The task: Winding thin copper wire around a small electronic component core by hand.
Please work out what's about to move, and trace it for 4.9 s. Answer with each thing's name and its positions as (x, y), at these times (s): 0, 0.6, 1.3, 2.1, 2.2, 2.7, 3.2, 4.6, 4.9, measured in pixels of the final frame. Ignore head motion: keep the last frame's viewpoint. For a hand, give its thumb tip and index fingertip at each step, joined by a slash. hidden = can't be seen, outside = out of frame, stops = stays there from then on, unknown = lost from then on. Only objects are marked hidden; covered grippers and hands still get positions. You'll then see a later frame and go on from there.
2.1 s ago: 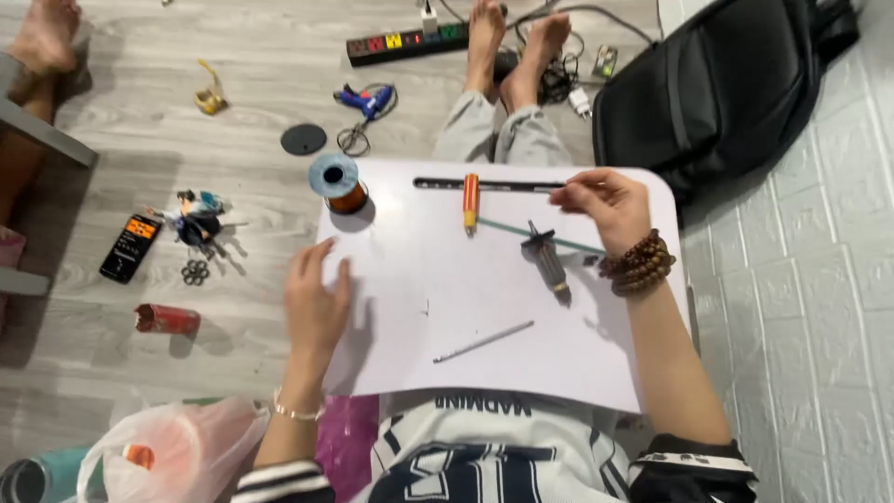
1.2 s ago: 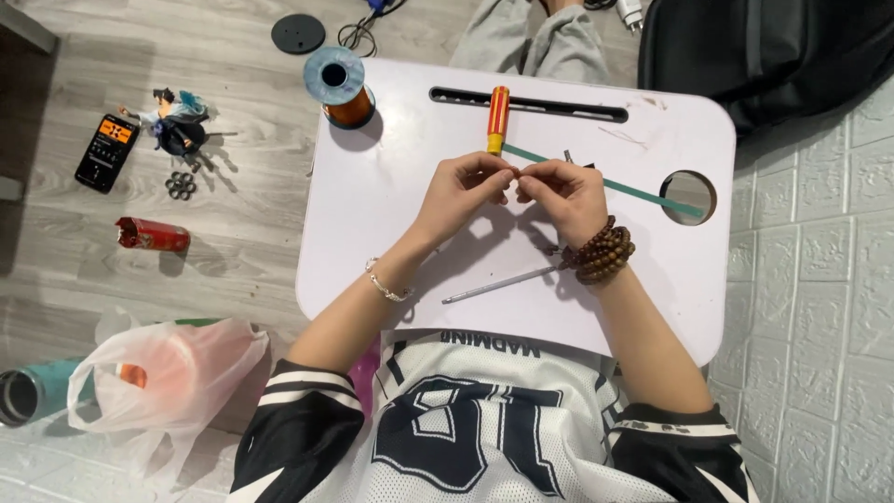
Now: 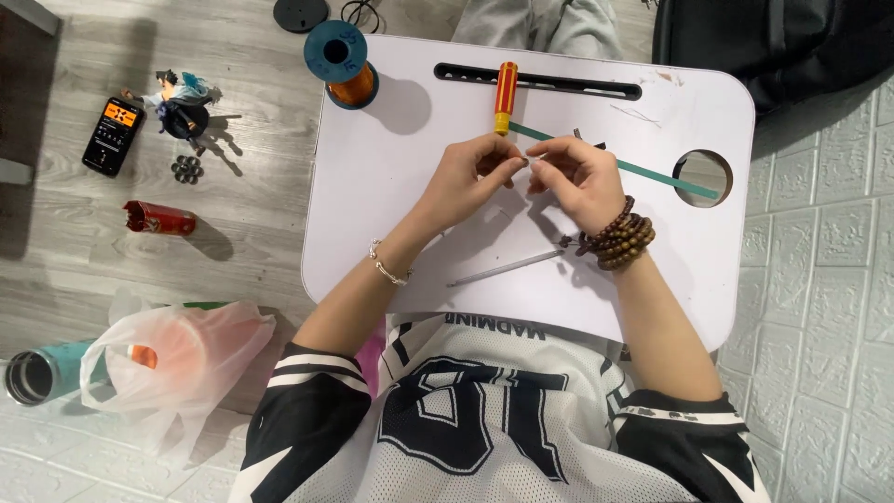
small core with thin copper wire: (527, 159) (534, 156) (521, 156) (524, 144) stops
left hand: (521, 165)/(522, 163) (530, 164)/(532, 157) (514, 151)/(518, 148) (521, 144)/(522, 144) stops

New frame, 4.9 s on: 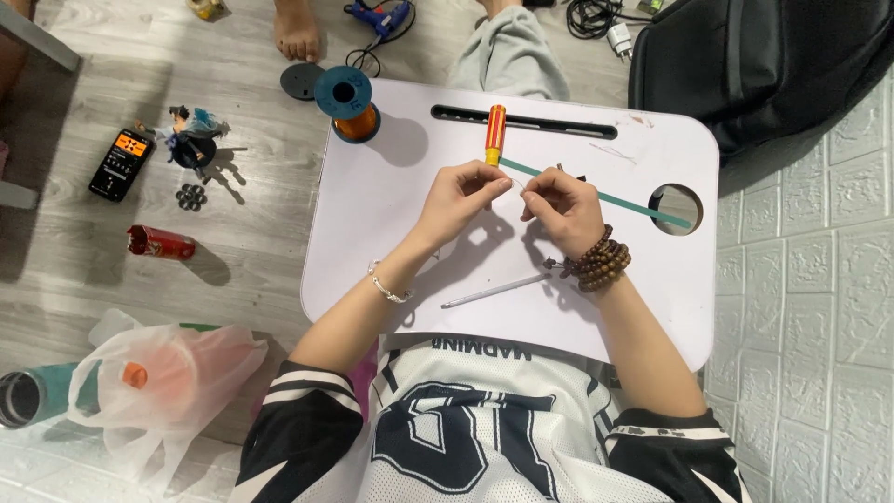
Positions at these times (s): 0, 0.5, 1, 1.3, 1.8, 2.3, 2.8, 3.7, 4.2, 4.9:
small core with thin copper wire: (514, 180) (518, 186) (568, 148) (597, 122) (337, 209) (333, 277) (308, 280) (582, 289) (599, 256) (606, 255)
white lap table: (513, 218) (513, 218) (513, 218) (513, 218) (531, 215) (544, 306) (504, 347) stops
left hand: (509, 185)/(510, 181) (514, 189)/(514, 184) (561, 152)/(571, 143) (591, 131)/(601, 111) (333, 212)/(334, 209) (330, 280)/(330, 278) (302, 286)/(297, 263) (566, 312)/(568, 295) (581, 282)/(586, 266) (596, 279)/(600, 259)
right hand: (528, 192)/(527, 197) (529, 188)/(522, 187) (573, 155)/(567, 150) (601, 146)/(586, 134) (688, 246)/(731, 218) (678, 334)/(718, 300) (717, 357)/(754, 325) (583, 305)/(597, 285) (609, 268)/(625, 244) (619, 257)/(627, 245)

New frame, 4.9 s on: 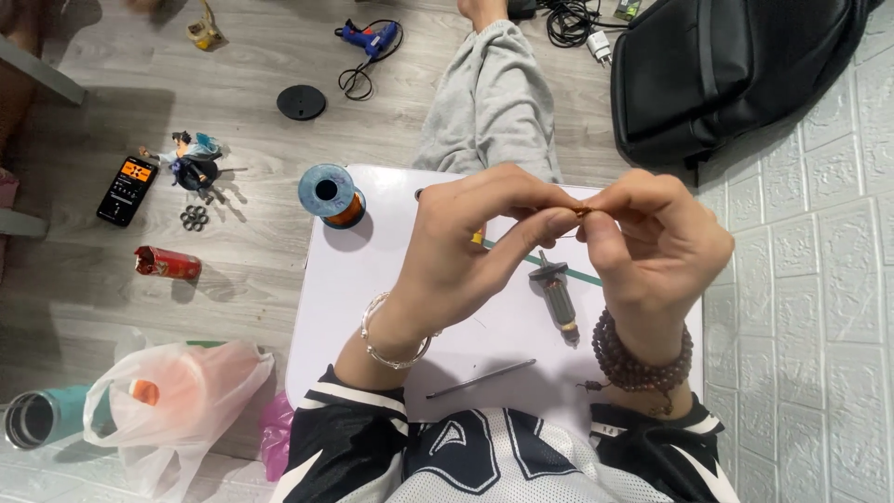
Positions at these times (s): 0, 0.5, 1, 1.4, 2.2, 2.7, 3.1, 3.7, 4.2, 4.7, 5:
small core with thin copper wire: (581, 211) (579, 210) (578, 220) (575, 217) (575, 224) (582, 228) (588, 231) (586, 248) (589, 257) stops
left hand: (571, 226)/(574, 209) (565, 229)/(571, 210) (567, 240)/(573, 226) (562, 234)/(564, 220) (562, 238)/(551, 225) (570, 248)/(568, 228) (572, 251)/(576, 232) (572, 268)/(571, 243) (569, 274)/(570, 251) (568, 275)/(570, 254) (567, 275)/(570, 259)
right hand: (594, 218)/(600, 205) (589, 218)/(595, 205) (586, 224)/(598, 211) (590, 220)/(600, 210) (584, 232)/(593, 216) (592, 233)/(600, 219) (594, 240)/(603, 226) (595, 258)/(606, 236) (602, 263)/(616, 245) (600, 268)/(610, 244) (601, 274)/(609, 252)

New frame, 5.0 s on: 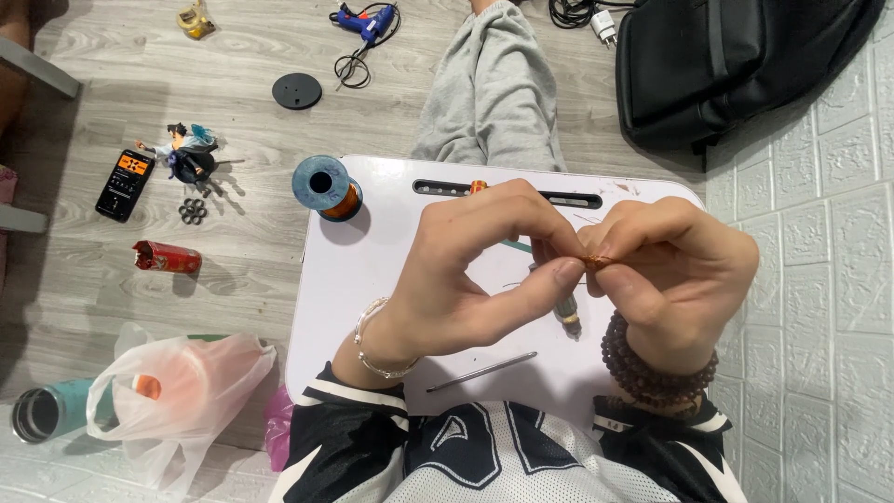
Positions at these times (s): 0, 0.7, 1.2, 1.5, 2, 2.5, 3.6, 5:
small core with thin copper wire: (592, 261) (594, 252) (593, 246) (583, 236) (587, 235) (608, 229) (578, 215) (521, 182)
left hand: (571, 277)/(574, 261) (572, 269)/(574, 257) (576, 266)/(575, 246) (573, 260)/(571, 242) (573, 257)/(574, 240) (593, 255)/(599, 224) (562, 236)/(565, 219) (513, 197)/(508, 182)
right hand: (607, 272)/(616, 250) (604, 263)/(618, 240) (593, 257)/(606, 241) (596, 251)/(610, 227) (588, 248)/(601, 224) (602, 236)/(626, 223) (584, 218)/(598, 213) (625, 195)/(637, 191)

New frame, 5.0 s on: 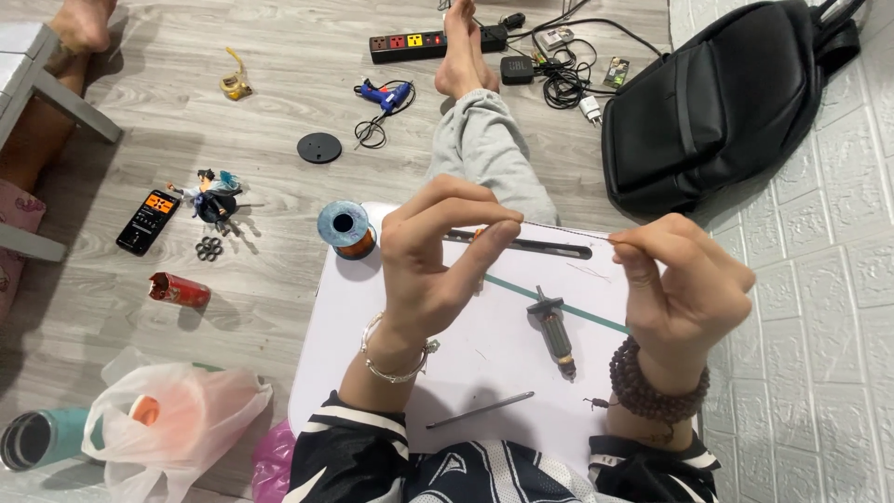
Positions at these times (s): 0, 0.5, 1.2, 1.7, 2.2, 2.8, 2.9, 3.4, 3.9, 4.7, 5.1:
small core with thin copper wire: (524, 224) (534, 241) (545, 263) (464, 217) (548, 252) (550, 256) (552, 259) (557, 265) (563, 267) (563, 265) (567, 260)
left hand: (517, 234)/(514, 221) (527, 251)/(527, 239) (538, 272)/(536, 267) (461, 224)/(453, 213) (542, 268)/(538, 251) (544, 272)/(541, 254) (541, 276)/(540, 262) (549, 279)/(548, 263) (552, 278)/(556, 261) (554, 278)/(557, 264) (558, 273)/(557, 259)
right hand: (610, 239)/(620, 235) (696, 257)/(702, 202) (594, 285)/(587, 286) (804, 235)/(774, 237) (585, 287)/(597, 242) (560, 277)/(567, 240) (562, 280)/(572, 248) (561, 275)/(570, 265) (569, 277)/(585, 250) (567, 272)/(575, 261) (568, 268)/(579, 256)

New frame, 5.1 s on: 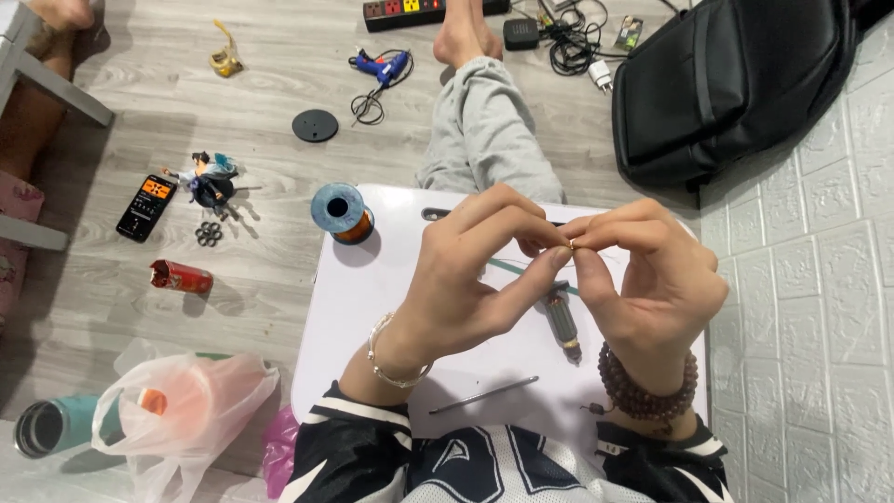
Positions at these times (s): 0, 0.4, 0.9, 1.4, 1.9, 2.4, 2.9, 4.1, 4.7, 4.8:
small core with thin copper wire: (571, 247) (572, 243) (578, 239) (573, 240) (571, 241) (573, 238) (546, 254) (604, 238) (605, 239) (606, 246)
left hand: (561, 262)/(560, 248) (561, 259)/(569, 235) (570, 260)/(575, 230) (561, 259)/(565, 243) (565, 253)/(561, 240) (564, 254)/(569, 235) (544, 262)/(543, 252) (585, 247)/(586, 230) (589, 254)/(588, 235) (589, 256)/(590, 237)
right hand: (572, 256)/(584, 242) (581, 252)/(584, 239) (588, 248)/(587, 235) (574, 250)/(585, 238) (574, 254)/(583, 239) (570, 251)/(576, 238) (543, 275)/(540, 259) (612, 249)/(623, 219) (597, 256)/(612, 229) (592, 256)/(608, 233)

